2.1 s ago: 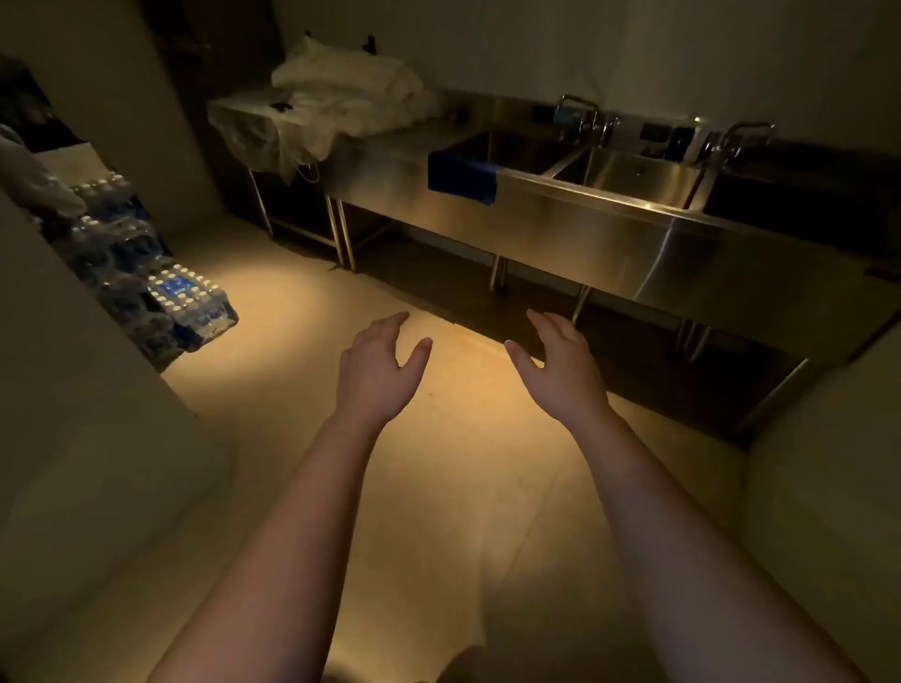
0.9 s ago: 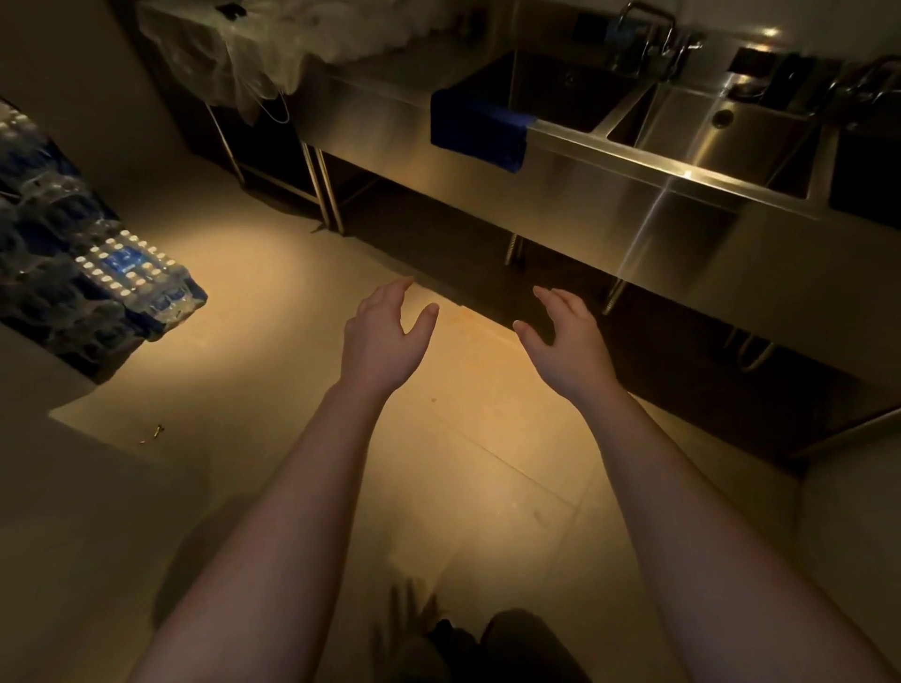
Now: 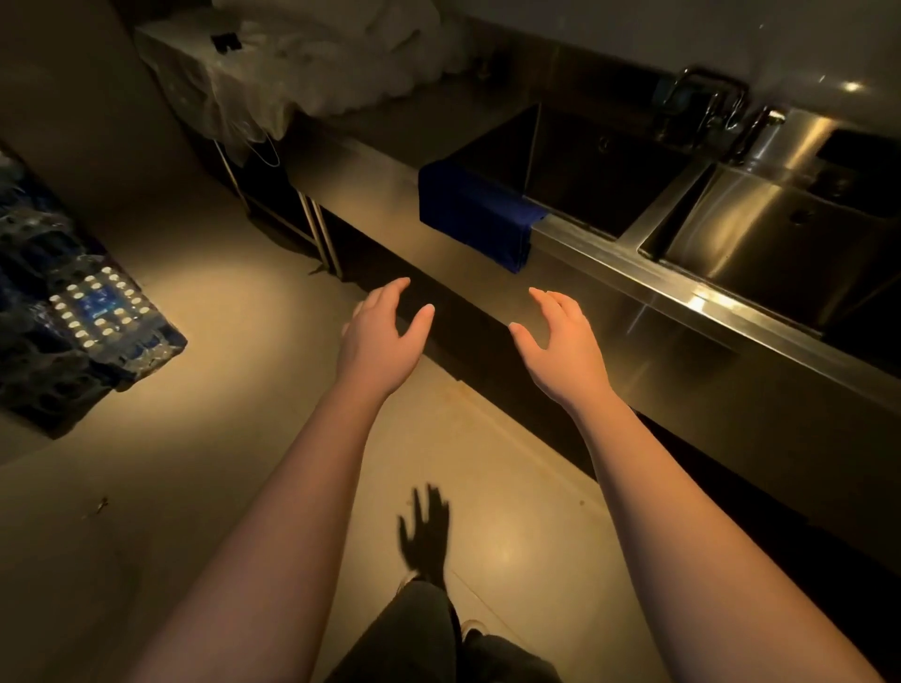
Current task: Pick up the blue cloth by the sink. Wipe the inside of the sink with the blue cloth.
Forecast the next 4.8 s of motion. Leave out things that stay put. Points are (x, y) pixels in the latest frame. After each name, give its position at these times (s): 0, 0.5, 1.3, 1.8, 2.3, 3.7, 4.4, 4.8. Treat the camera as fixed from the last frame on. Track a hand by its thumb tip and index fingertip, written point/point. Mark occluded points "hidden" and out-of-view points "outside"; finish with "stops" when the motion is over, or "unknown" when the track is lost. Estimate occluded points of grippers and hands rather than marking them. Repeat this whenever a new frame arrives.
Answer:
blue cloth: (476, 213) (476, 213) (476, 213) (476, 213) (479, 213) (517, 110) (521, 102) (527, 91)
left hand: (427, 301)/(406, 272) (430, 203)/(413, 186) (461, 143)/(450, 131) (467, 174)/(471, 154) (455, 185)/(470, 174) (484, 62)/(481, 68) (545, 58)/(545, 57) (526, 52)/(543, 43)
right hand: (513, 318)/(534, 282) (490, 218)/(506, 191) (492, 170)/(505, 151) (486, 185)/(504, 166) (489, 195)/(501, 187) (559, 83)/(558, 85) (554, 35)/(546, 54) (537, 57)/(555, 43)

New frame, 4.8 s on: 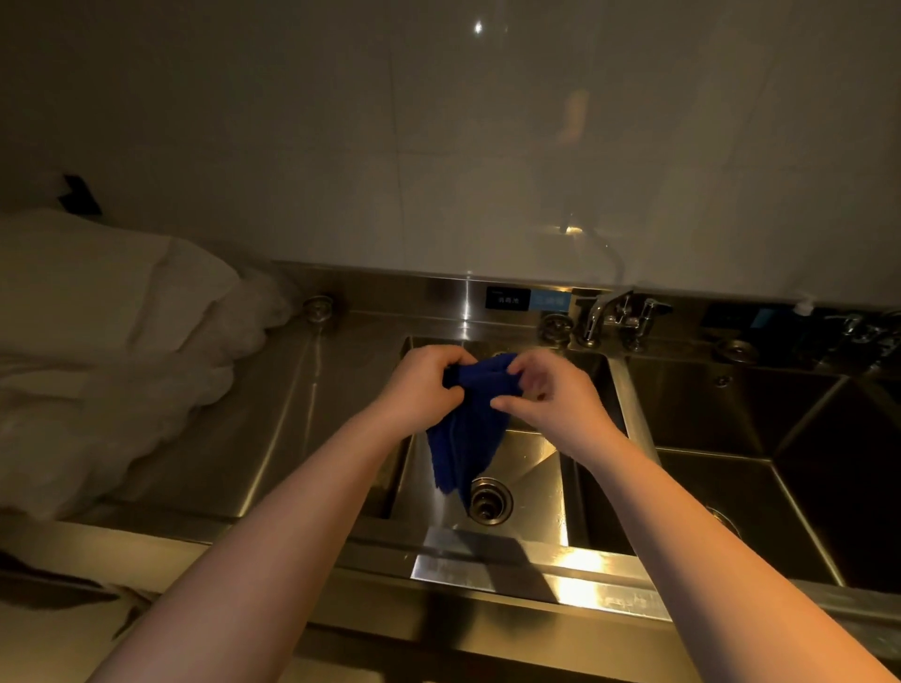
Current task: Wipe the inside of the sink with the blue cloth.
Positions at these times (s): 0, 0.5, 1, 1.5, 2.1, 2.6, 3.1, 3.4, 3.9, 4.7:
blue cloth: (472, 420) (504, 440) (618, 476) outside outside outside outside outside (878, 449) (726, 451)
left hand: (464, 388)/(485, 373) (481, 403)/(498, 381) (601, 440)/(615, 414) outside outside outside outside outside (893, 419)/(870, 408) (727, 429)/(714, 429)
right hand: (492, 401)/(503, 370) (524, 414)/(522, 397) (660, 453)/(658, 435) outside outside outside outside outside outside (751, 429)/(738, 420)

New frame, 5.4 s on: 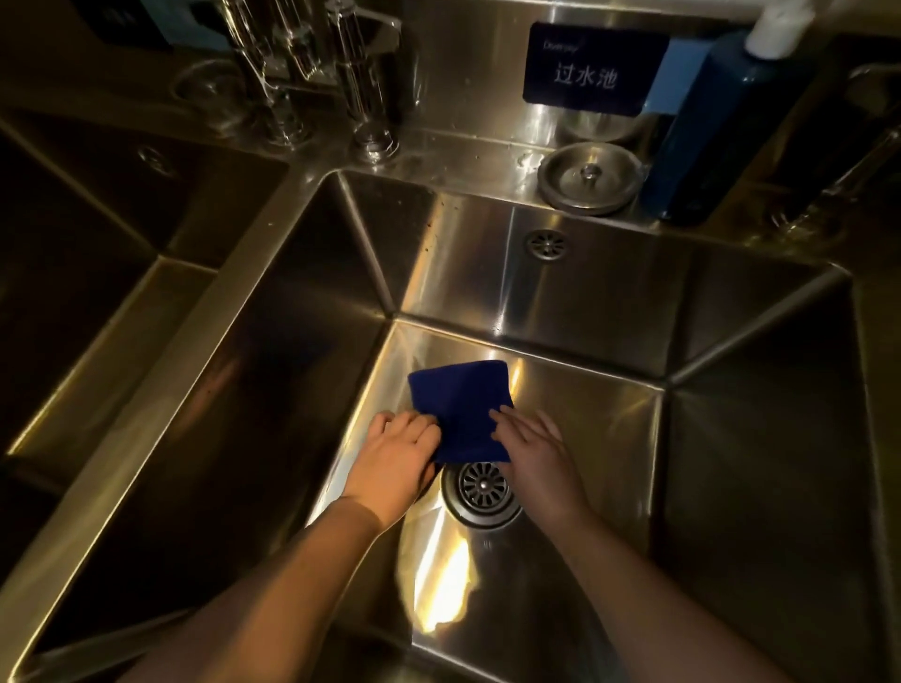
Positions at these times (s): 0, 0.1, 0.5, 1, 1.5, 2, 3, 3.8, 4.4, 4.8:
blue cloth: (462, 408) (463, 412) (464, 397) (463, 392) (454, 382) (428, 363) (450, 361) (563, 381) (436, 364) (525, 388)
left hand: (428, 474)/(435, 446) (439, 467)/(442, 451) (431, 384)/(433, 374) (446, 416)/(439, 377) (458, 413)/(443, 370) (434, 387)/(417, 349) (449, 386)/(446, 341) (547, 406)/(555, 362) (430, 391)/(429, 346) (522, 416)/(522, 369)
right hand: (503, 479)/(493, 437) (502, 476)/(495, 440) (480, 380)/(490, 362) (481, 391)/(482, 367) (473, 423)/(467, 397) (440, 378)/(432, 341) (461, 379)/(459, 343) (564, 414)/(574, 370) (439, 384)/(445, 350) (528, 416)/(540, 377)

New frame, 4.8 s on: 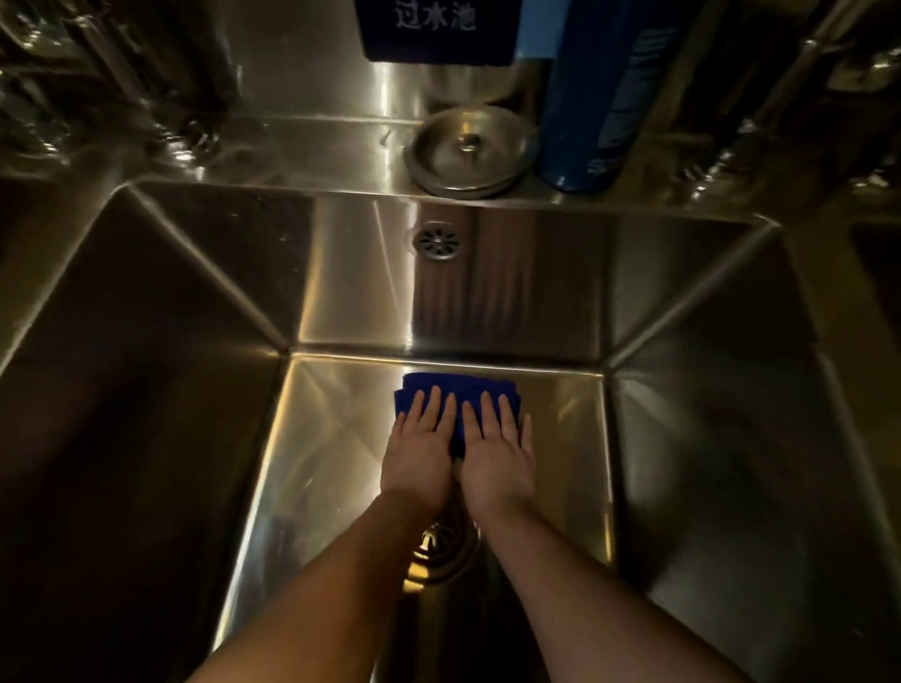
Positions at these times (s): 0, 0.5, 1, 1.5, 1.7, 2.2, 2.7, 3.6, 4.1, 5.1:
blue cloth: (456, 406) (540, 420) (358, 437) (367, 451) (455, 451) (543, 476) (374, 488) (334, 462) (319, 564) (334, 632)
left hand: (459, 438)/(449, 384) (523, 446)/(528, 398) (354, 472)/(343, 418) (377, 495)/(358, 433) (457, 495)/(446, 429) (522, 502)/(529, 448) (365, 526)/(355, 467) (363, 482)/(316, 449) (384, 584)/(304, 566) (350, 627)/(325, 642)
right hand: (465, 439)/(470, 390) (540, 456)/(551, 408) (362, 472)/(365, 415) (375, 494)/(378, 431) (466, 499)/(470, 434) (551, 517)/(559, 459) (389, 522)/(382, 463) (369, 472)/(334, 436) (359, 575)/(312, 548) (365, 610)/(325, 623)

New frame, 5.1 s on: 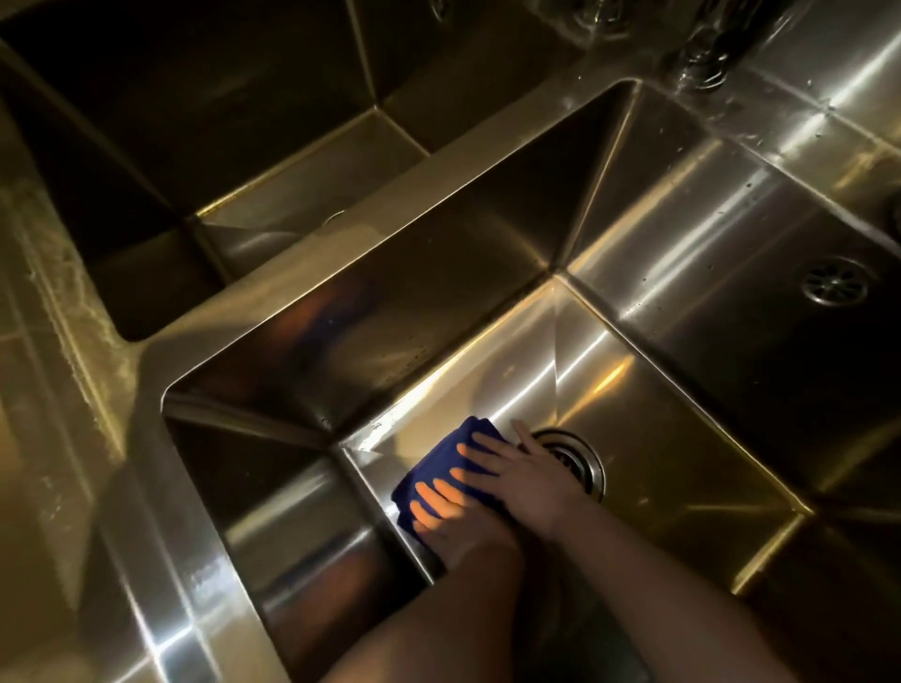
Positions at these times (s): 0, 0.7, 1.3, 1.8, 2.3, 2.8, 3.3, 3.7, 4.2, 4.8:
blue cloth: (450, 475) (417, 394) (505, 328) (408, 412) (502, 340) (508, 344) (415, 435) (501, 382) (518, 397) (506, 468)
left hand: (462, 482)/(434, 474) (432, 417)/(404, 405) (533, 367)/(502, 324) (419, 448)/(392, 421) (515, 369)/(500, 329) (522, 381)/(501, 334) (437, 474)/(403, 432) (506, 411)/(496, 368) (517, 439)/(513, 384) (469, 508)/(509, 458)
right hand: (484, 482)/(451, 463) (455, 405)/(427, 391) (541, 342)/(510, 312) (427, 420)/(407, 402) (536, 354)/(509, 322) (540, 363)/(512, 324) (435, 449)/(411, 415) (533, 406)/(509, 361) (535, 433)/(530, 378) (518, 530)/(527, 465)

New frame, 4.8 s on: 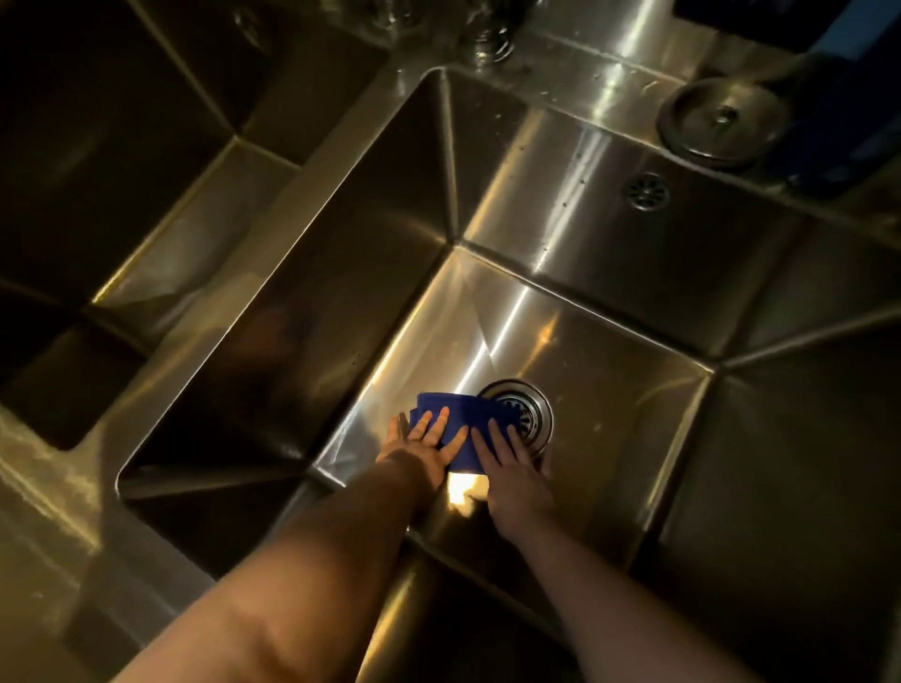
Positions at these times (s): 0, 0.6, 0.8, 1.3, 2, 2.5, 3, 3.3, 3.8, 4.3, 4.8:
blue cloth: (463, 430) (519, 482) (534, 471) (560, 467) (581, 454) (558, 482) (544, 499) (529, 526) (568, 555) (524, 535) (520, 540)
left hand: (443, 475)/(465, 420) (520, 531)/(525, 483) (531, 533)/(542, 470) (538, 518)/(568, 472) (551, 492)/(591, 453) (520, 514)/(570, 487) (494, 545)/(573, 526) (478, 548)/(545, 568) (523, 564)/(588, 604) (491, 557)/(541, 582) (482, 556)/(529, 590)
right hand: (489, 476)/(480, 420) (527, 524)/(546, 480) (536, 519)/(560, 469) (553, 546)/(582, 475) (590, 536)/(605, 453) (589, 561)/(578, 479) (591, 461)/(617, 412) (606, 459)/(633, 411) (621, 453)/(649, 410) (616, 454)/(642, 414) (611, 455)/(636, 412)

